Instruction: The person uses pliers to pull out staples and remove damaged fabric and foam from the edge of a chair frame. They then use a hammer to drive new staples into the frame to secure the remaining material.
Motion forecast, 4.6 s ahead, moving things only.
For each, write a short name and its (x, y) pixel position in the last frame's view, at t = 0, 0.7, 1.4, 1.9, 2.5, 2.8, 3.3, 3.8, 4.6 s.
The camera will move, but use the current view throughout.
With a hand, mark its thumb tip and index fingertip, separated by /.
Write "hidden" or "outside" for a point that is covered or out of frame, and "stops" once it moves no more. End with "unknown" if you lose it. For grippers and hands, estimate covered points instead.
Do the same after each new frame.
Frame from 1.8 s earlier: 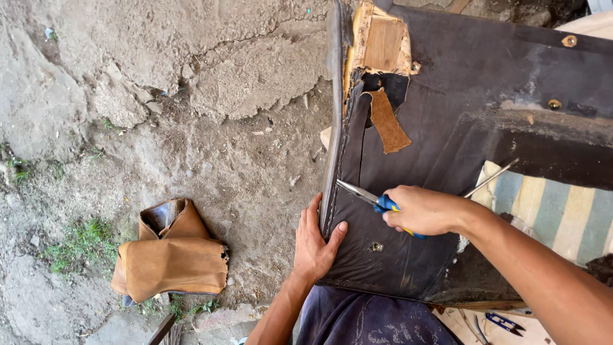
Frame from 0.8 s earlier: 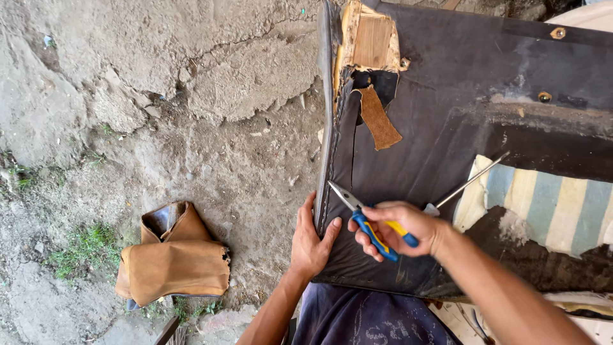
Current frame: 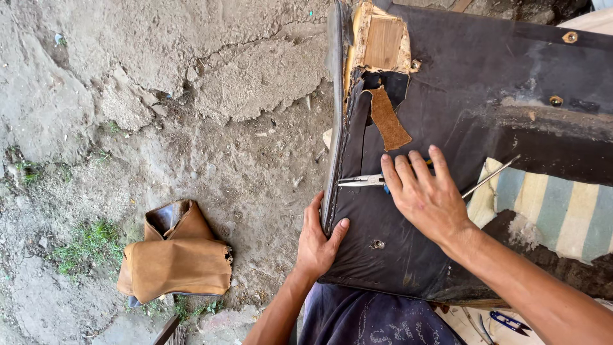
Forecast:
needle-nose pliers with blue and yellow handles: (385, 179) (382, 171) (378, 199) (387, 186) (388, 183) (387, 184) (382, 189) (353, 195) (369, 203)
right hand: (400, 181)/(388, 155) (394, 172)/(374, 147) (378, 190)/(359, 200) (392, 194)/(387, 180) (389, 190)/(383, 179) (386, 193)/(384, 182) (379, 201)/(380, 195) (362, 215)/(343, 199) (372, 212)/(354, 204)

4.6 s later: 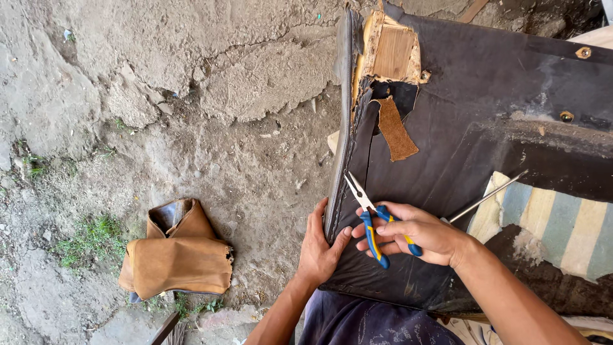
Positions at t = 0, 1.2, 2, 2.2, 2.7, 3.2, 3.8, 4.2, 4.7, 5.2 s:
needle-nose pliers with blue and yellow handles: (374, 213) (390, 193) (389, 167) (388, 161) (389, 162) (383, 194) (376, 201) (404, 181) (422, 99) (415, 81)
left hand: (349, 228)/(322, 198) (349, 227)/(322, 198) (352, 228)/(323, 198) (351, 228)/(323, 199) (352, 227)/(323, 197) (350, 227)/(323, 198) (368, 186)/(372, 194) (403, 166)/(406, 165) (340, 158)/(325, 143) (340, 166)/(331, 155)
right hand: (377, 222)/(359, 213) (396, 203)/(390, 178) (406, 175)/(387, 145) (405, 165)/(380, 137) (404, 168)/(380, 141) (382, 185)/(368, 198) (381, 235)/(387, 181) (399, 200)/(404, 209) (444, 99)/(437, 81) (437, 78)/(420, 53)

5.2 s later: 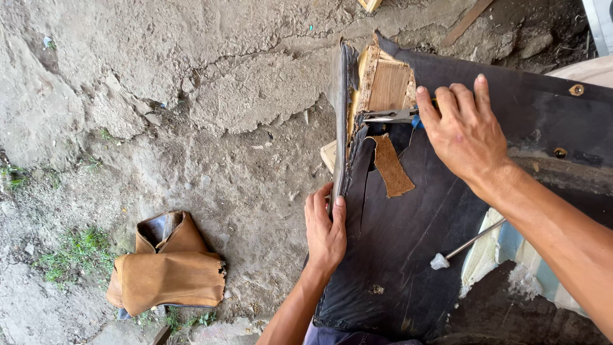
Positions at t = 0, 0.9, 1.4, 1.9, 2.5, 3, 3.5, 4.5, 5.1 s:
needle-nose pliers with blue and yellow handles: (416, 116) (407, 141) (404, 149) (410, 122) (405, 135) (415, 135) (400, 88) (402, 79) (446, 152)
left hand: (339, 200)/(330, 185) (339, 200)/(330, 188) (339, 200)/(330, 189) (339, 199)/(331, 186) (338, 199)/(330, 188) (333, 199)/(326, 188) (335, 199)/(328, 188) (330, 201)/(325, 187) (323, 178)/(313, 164)
right hand: (438, 114)/(421, 89) (404, 140)/(397, 155) (404, 156)/(400, 165) (414, 135)/(425, 142) (404, 145)/(407, 123) (418, 148)/(411, 123) (406, 101)/(403, 81) (407, 95)/(406, 77) (460, 202)/(476, 186)

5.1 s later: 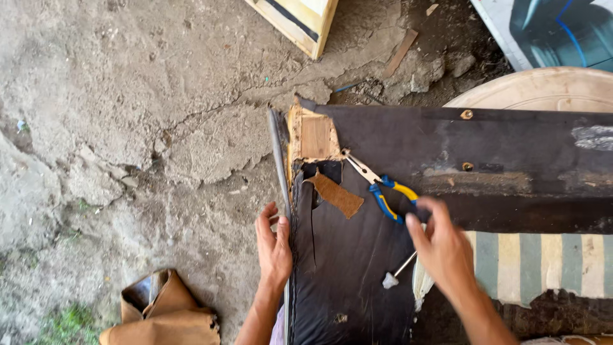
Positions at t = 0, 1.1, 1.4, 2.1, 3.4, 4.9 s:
long screwdriver with a whitish handle: (408, 261) (334, 131) (333, 124) (320, 130) (318, 120) (336, 112)
left hand: (282, 220)/(273, 207) (285, 128)/(288, 130) (286, 131)/(291, 136) (288, 134)/(289, 134) (276, 136)/(277, 137) (277, 139)/(270, 139)
right hand: (404, 225)/(417, 208) (346, 141)/(344, 134) (355, 141)/(350, 130) (337, 143)/(335, 142) (345, 141)/(341, 135) (387, 151)/(384, 139)

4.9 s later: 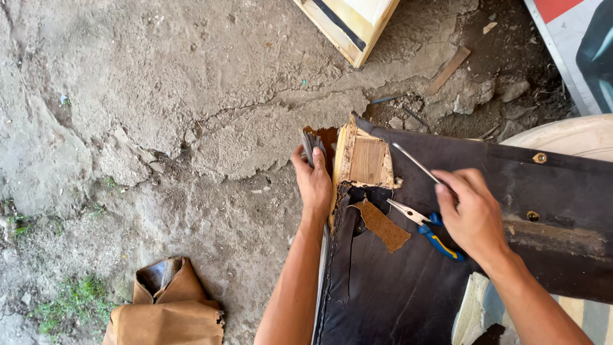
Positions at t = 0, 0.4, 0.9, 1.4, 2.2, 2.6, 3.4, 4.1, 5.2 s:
needle-nose pliers with blue and yellow handles: (426, 223) (425, 220) (424, 215) (401, 143) (389, 139) (381, 148) (389, 142) (384, 154) (377, 156)
long screwdriver with a whitish handle: (429, 173) (445, 214) stops
left hand: (316, 154)/(307, 151) (345, 167)/(329, 148) (352, 180)/(330, 156) stops
right hand: (439, 186)/(435, 172) (410, 252)/(428, 212) (424, 216)/(411, 214) (393, 165)/(387, 155) (411, 154)/(401, 122) (391, 155)/(396, 139) (408, 151)/(400, 124) (372, 161)/(373, 171) (395, 149)/(392, 144)

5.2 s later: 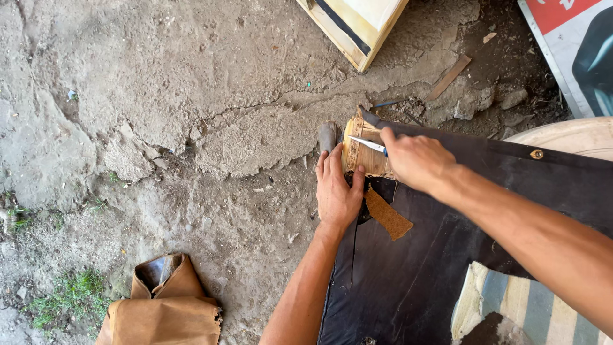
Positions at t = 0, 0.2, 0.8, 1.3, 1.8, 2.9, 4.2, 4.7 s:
needle-nose pliers with blue and yellow handles: (385, 150) (390, 158) (391, 141) (389, 150) (389, 143) (398, 165) (384, 160) (395, 156)
left hand: (359, 168)/(339, 145) (359, 167)/(339, 143) (359, 167)/(337, 143) (361, 168)/(338, 143) (360, 168)/(337, 143) (339, 167)/(335, 143) (334, 167)/(330, 143) (334, 168)/(330, 144)
right hand: (402, 145)/(399, 140) (374, 168)/(382, 173) (401, 147)/(384, 122) (396, 152)/(390, 141) (401, 146)/(386, 126) (402, 181)/(374, 159) (382, 177)/(378, 172) (409, 162)/(392, 137)

